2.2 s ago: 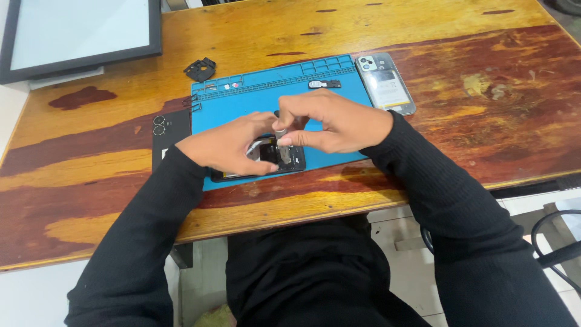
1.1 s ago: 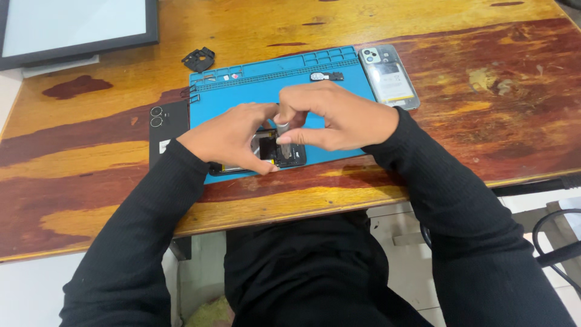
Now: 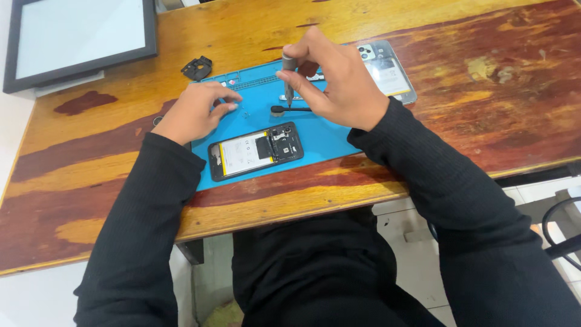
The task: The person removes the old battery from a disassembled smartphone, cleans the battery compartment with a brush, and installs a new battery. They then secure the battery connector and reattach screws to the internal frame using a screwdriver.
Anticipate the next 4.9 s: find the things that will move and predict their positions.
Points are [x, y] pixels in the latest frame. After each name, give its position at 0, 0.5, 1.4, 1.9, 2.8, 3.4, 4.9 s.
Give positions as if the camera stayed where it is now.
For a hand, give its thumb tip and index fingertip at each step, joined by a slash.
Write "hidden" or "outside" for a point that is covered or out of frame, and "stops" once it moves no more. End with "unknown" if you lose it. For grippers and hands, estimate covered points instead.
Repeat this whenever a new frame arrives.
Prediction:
gray precision screwdriver: [289, 80] [291, 77] [289, 72] [289, 72] [284, 66] [281, 68] [287, 61]
left hand: [236, 107]/[239, 98] [241, 93]/[234, 90] [229, 99]/[227, 91] [227, 88]/[220, 90] [256, 88]/[262, 97] [257, 88]/[263, 101] [246, 79]/[268, 94]
right hand: [285, 77]/[292, 54] [285, 73]/[294, 51] [285, 69]/[300, 48] [287, 67]/[300, 47] [289, 61]/[308, 46] [287, 66]/[308, 53] [288, 67]/[308, 42]

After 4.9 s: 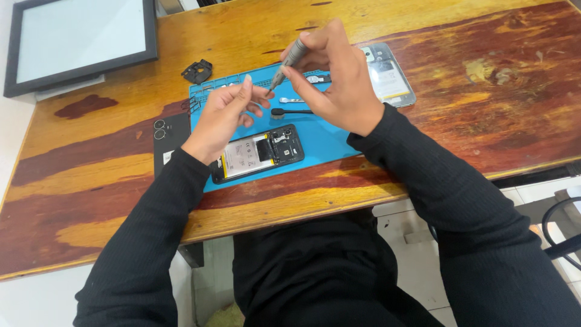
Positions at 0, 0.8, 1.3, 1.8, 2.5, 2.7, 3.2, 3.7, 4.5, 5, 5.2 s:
gray precision screwdriver: [287, 64] [286, 93] [285, 94] [282, 103] [287, 99] [287, 98] [287, 95] [284, 85] [287, 66] stops
tiny screw: [267, 94] [293, 126] [292, 128] [290, 128] [294, 127] [294, 127] [293, 124] hidden hidden hidden hidden
left hand: [247, 82]/[269, 97] [279, 116]/[289, 127] [279, 116]/[289, 128] [250, 94]/[258, 95] [249, 119]/[246, 118] [250, 119]/[247, 119] [252, 106]/[250, 107] [255, 90]/[256, 106] [255, 86]/[260, 100] [250, 80]/[259, 95] [251, 82]/[261, 94]
right hand: [289, 70]/[308, 46] [281, 103]/[288, 76] [282, 104]/[287, 79] [278, 102]/[287, 84] [281, 100]/[289, 82] [281, 106]/[286, 85] [281, 109]/[289, 81] [281, 97]/[287, 73] [291, 73]/[309, 51] stops

